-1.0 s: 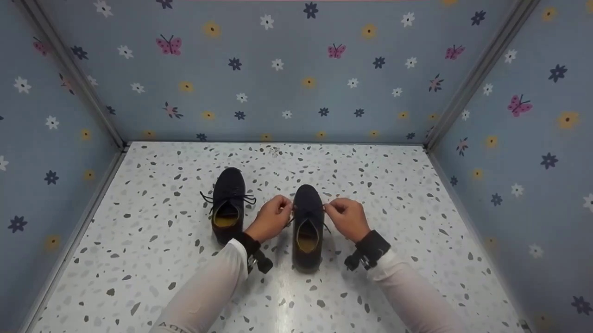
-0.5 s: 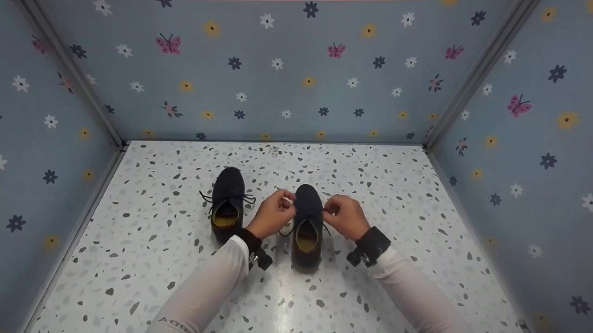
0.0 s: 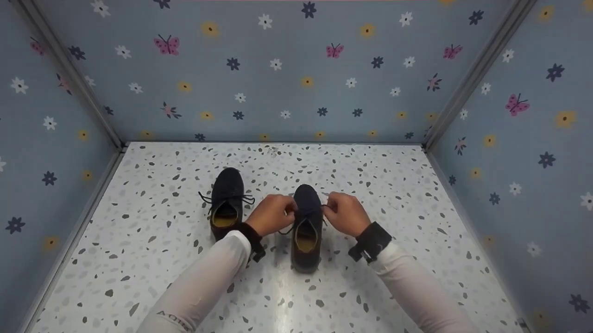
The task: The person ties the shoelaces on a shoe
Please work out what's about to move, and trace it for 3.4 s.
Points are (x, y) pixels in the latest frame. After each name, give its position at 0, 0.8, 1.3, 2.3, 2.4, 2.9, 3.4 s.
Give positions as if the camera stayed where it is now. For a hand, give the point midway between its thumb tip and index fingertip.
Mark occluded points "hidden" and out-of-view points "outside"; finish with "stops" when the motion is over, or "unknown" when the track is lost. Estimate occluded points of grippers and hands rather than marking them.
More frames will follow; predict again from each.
left hand: (288, 209) (289, 204) (285, 203) (288, 189) (288, 189) (290, 192) (293, 199)
right hand: (321, 205) (321, 208) (328, 203) (325, 186) (328, 187) (339, 197) (341, 197)

